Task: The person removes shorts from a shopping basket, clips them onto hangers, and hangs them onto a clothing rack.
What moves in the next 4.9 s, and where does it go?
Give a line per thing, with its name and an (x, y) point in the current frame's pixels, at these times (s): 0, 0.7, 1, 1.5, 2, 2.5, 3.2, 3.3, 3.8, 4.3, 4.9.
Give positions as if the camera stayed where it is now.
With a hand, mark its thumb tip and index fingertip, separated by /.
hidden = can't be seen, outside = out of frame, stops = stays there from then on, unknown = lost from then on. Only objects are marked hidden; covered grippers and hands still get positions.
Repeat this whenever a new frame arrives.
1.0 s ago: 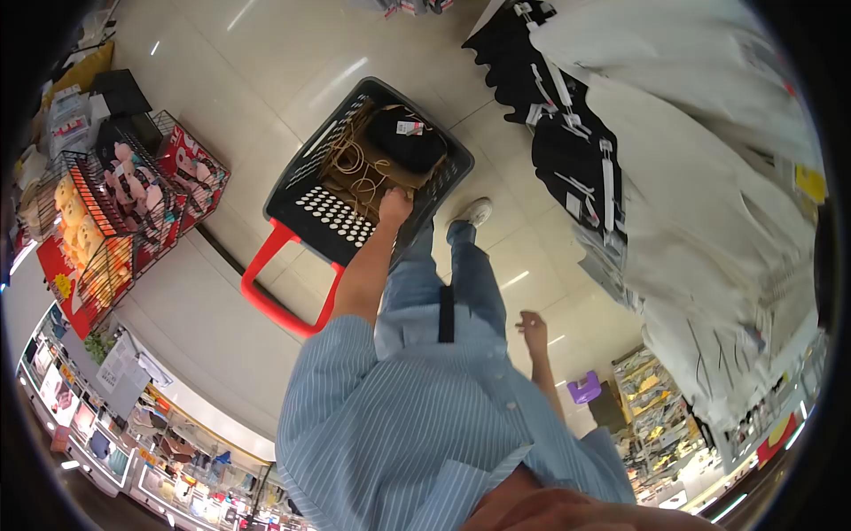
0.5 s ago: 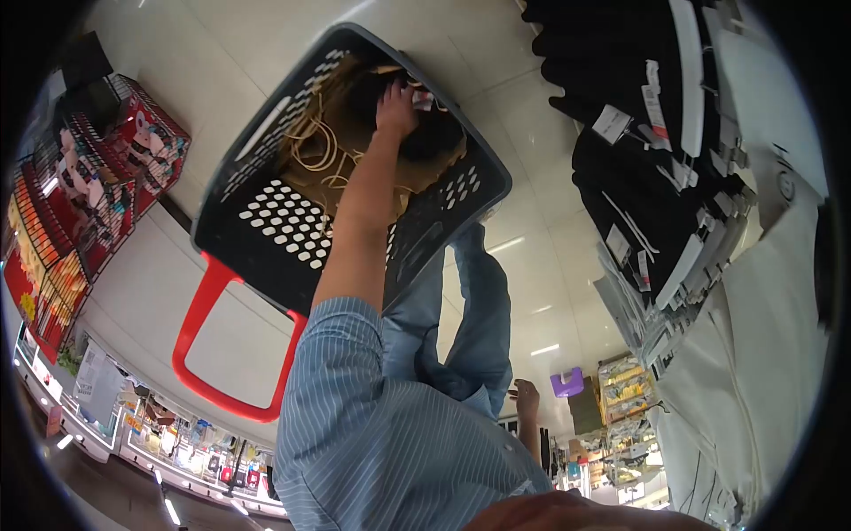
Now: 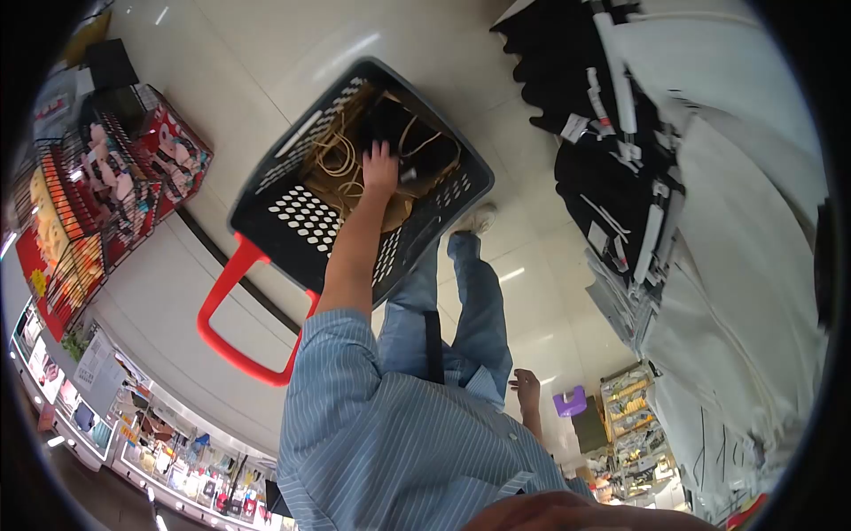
black shorts with price tag: (396, 146) outside outside hidden hidden hidden outside outside hidden hidden (677, 529)
left hand: (394, 167)/(394, 161) outside unknown
right hand: (521, 370)/(515, 371) (625, 499)/(644, 487) unknown

